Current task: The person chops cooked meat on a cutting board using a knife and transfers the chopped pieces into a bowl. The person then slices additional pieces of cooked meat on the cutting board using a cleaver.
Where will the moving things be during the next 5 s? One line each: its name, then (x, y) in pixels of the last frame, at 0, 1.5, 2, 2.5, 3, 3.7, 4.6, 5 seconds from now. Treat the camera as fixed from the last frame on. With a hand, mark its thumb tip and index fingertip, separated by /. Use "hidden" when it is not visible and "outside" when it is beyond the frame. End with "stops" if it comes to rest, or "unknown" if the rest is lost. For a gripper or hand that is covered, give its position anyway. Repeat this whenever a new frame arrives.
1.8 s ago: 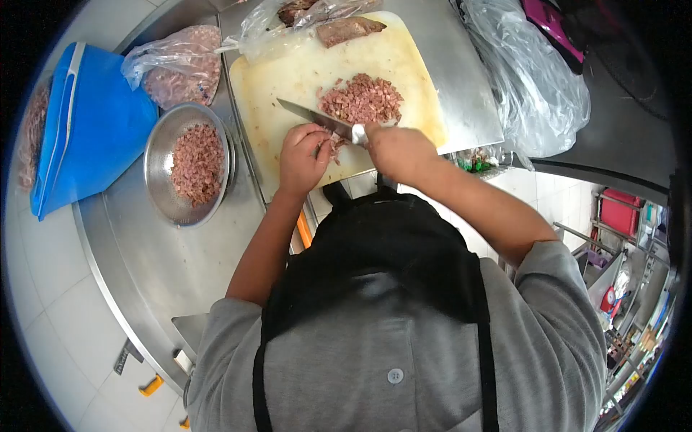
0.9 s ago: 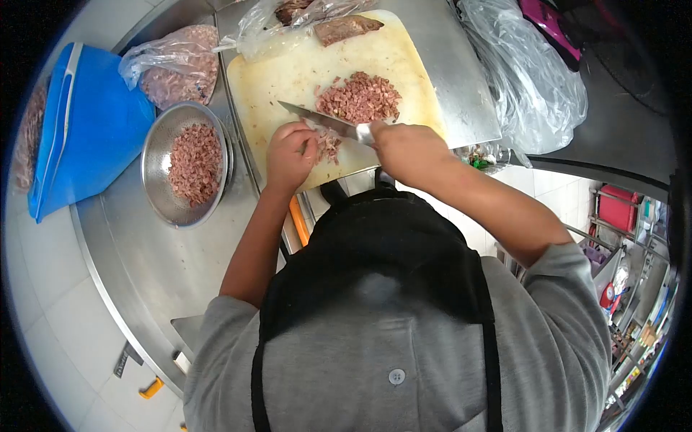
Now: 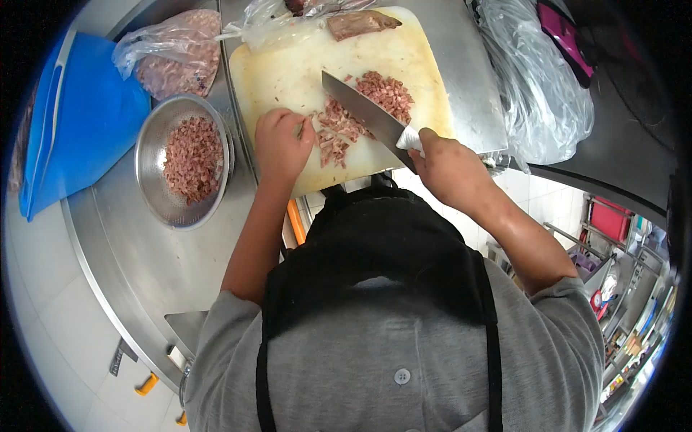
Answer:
steel cleaver with white tape: (378, 121) (352, 156) (339, 153) (336, 153) (338, 158) (404, 131) (390, 157) (255, 182)
left hand: (309, 123)/(302, 119) (317, 154)/(318, 149) (317, 158)/(319, 152) (317, 160)/(318, 156) (307, 170)/(305, 165) (328, 169)/(288, 145) (365, 107)/(344, 90) (158, 150)/(139, 154)
right hand: (414, 152)/(428, 149) (398, 183)/(402, 175) (386, 178)/(390, 170) (385, 172)/(388, 163) (395, 176)/(392, 170) (438, 160)/(445, 156) (403, 169)/(403, 163) (296, 186)/(304, 169)

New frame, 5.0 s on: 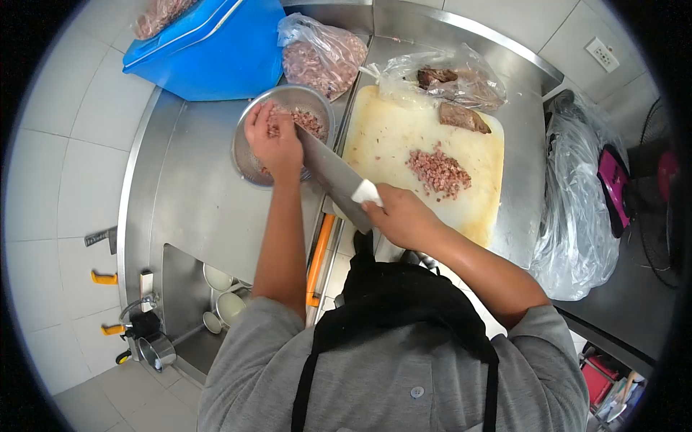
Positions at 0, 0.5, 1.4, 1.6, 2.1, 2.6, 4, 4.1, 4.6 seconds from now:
steel cleaver with white tape: (339, 181) (486, 211) (367, 158) (319, 140) (517, 225) (507, 225) (507, 219) (513, 226) (556, 310)
pile of chopped meat: (438, 172) (438, 172) (344, 128) hidden hidden hidden hidden hidden hidden
long chunk of cooked meat: (463, 118) (463, 118) (463, 118) (463, 118) (463, 118) (477, 145) (446, 192) (437, 186) (473, 205)
small dark meat scrap: hidden hidden hidden hidden hidden (484, 150) (470, 175) (470, 175) hidden
left hand: (286, 112)/(270, 103) (399, 163)/(394, 142) (364, 133)/(361, 122) (274, 100)/(270, 89) (292, 123)/(285, 117) (467, 153)/(474, 137) (436, 182)/(434, 181) (424, 175)/(425, 165) (511, 275)/(516, 279)
right hand: (368, 201)/(377, 195) (487, 235)/(484, 241) (371, 184)/(375, 182) (348, 171)/(357, 169) (515, 249)/(510, 254) (509, 257)/(508, 266) (512, 248)/(513, 254) (515, 254)/(516, 260) (545, 332)/(540, 335)

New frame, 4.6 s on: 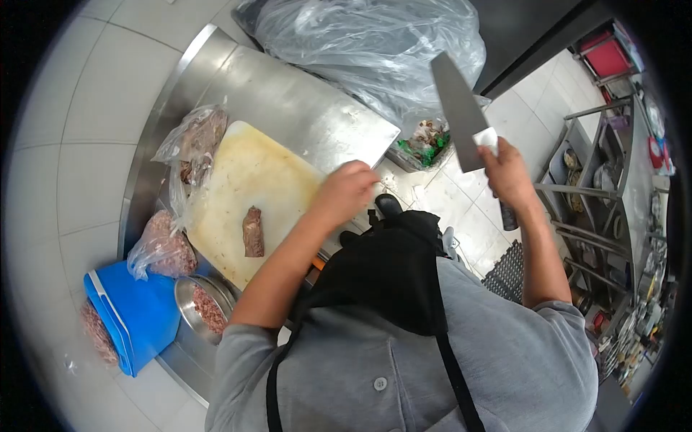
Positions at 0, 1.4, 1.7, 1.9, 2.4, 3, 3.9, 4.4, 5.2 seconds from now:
steel cleaver with white tape: (463, 117) (257, 227) (251, 238) (252, 239) (258, 230) (245, 219) (262, 223) (262, 225) (259, 232)
left hand: (367, 185)/(376, 178) (251, 241)/(245, 241) (254, 242)/(246, 242) (258, 242)/(249, 242) (263, 235)/(252, 235) (253, 233)/(248, 232) stops
right hand: (481, 148)/(487, 151) (288, 227)/(294, 214) (285, 230)/(286, 223) (285, 233)/(284, 226) (291, 226)/(291, 220) (280, 212)/(279, 207) (291, 223)/(295, 215) (303, 224)/(303, 220) (297, 230)/(297, 224)

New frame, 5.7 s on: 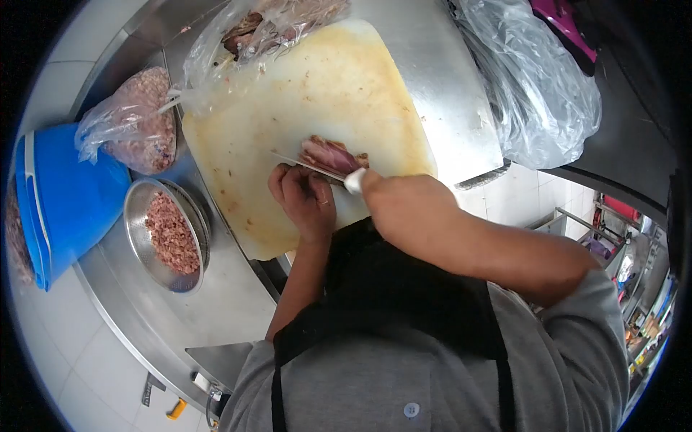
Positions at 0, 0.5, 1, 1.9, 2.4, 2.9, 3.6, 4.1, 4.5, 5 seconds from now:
steel cleaver with white tape: (323, 172) (345, 176) (349, 170) (338, 188) (357, 191) (358, 194) (353, 179) (367, 183) (326, 171) (330, 165)
right hand: (381, 200)/(377, 189) (422, 213)/(417, 202) (413, 207)/(410, 197) (407, 222)/(407, 214) (425, 227)/(426, 217) (421, 233)/(424, 227) (414, 211)/(411, 204) (433, 213)/(429, 205) (387, 201)/(386, 195) (387, 196)/(386, 184)

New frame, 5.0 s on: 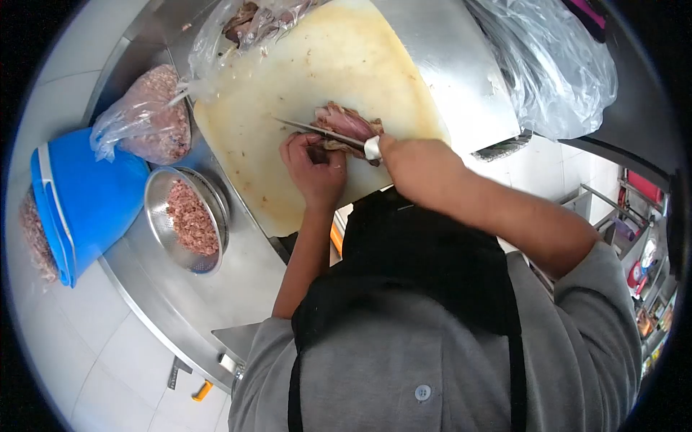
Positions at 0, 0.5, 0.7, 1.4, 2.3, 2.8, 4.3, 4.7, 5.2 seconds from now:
steel cleaver with white tape: (337, 136) (352, 132) (345, 128) (363, 180) (314, 180) (287, 192) (295, 187) (387, 141) (434, 134)
long chunk of cooked meat: (346, 130) (316, 173) (308, 168) (349, 127) (349, 127) (349, 127) (349, 127) (349, 127) (364, 135)
left hand: (328, 147)/(316, 137) (288, 186)/(286, 169) (286, 178)/(273, 156) (300, 193)/(290, 178) (293, 194)/(287, 189) (285, 195)/(281, 187) (290, 202)/(273, 187) (322, 184)/(283, 162) (342, 135)/(365, 115)
right hand: (397, 164)/(395, 152) (395, 145)/(399, 133) (394, 152)/(400, 139) (401, 190)/(405, 184) (344, 192)/(354, 184) (344, 203)/(345, 191) (345, 201)/(354, 183) (432, 179)/(452, 170) (469, 168)/(483, 165)

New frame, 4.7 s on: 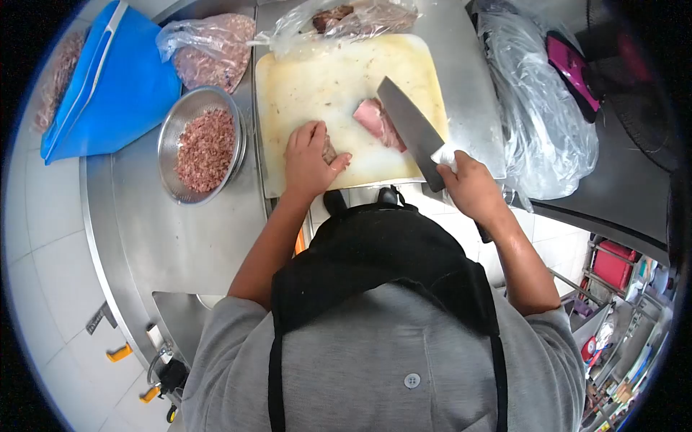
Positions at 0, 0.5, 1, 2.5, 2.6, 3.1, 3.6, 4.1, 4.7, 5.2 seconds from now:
steel cleaver with white tape: (415, 132) (447, 143) (449, 140) (454, 120) (454, 120) (445, 119) (451, 132) (447, 132) (445, 124) (431, 132)
long chunk of cooked meat: (377, 123) (390, 134) (389, 132) (401, 140) (401, 140) (401, 140) (401, 140) (401, 140) (391, 129) (399, 131)
left hand: (346, 156)/(323, 126) (376, 125)/(397, 118) (374, 129)/(389, 124) (403, 118)/(412, 114) (404, 118)/(411, 115) (408, 120)/(413, 116) (416, 119)/(420, 119) (416, 120)/(416, 119) (362, 123)/(371, 106) (384, 140)/(395, 105)
right hand: (442, 167)/(456, 169) (468, 174)/(477, 178) (468, 172)/(476, 174) (470, 149)/(474, 151) (473, 153)/(478, 155) (463, 166)/(459, 160) (478, 169)/(476, 166) (474, 171)/(473, 169) (467, 159)/(470, 160) (458, 166)/(459, 165)

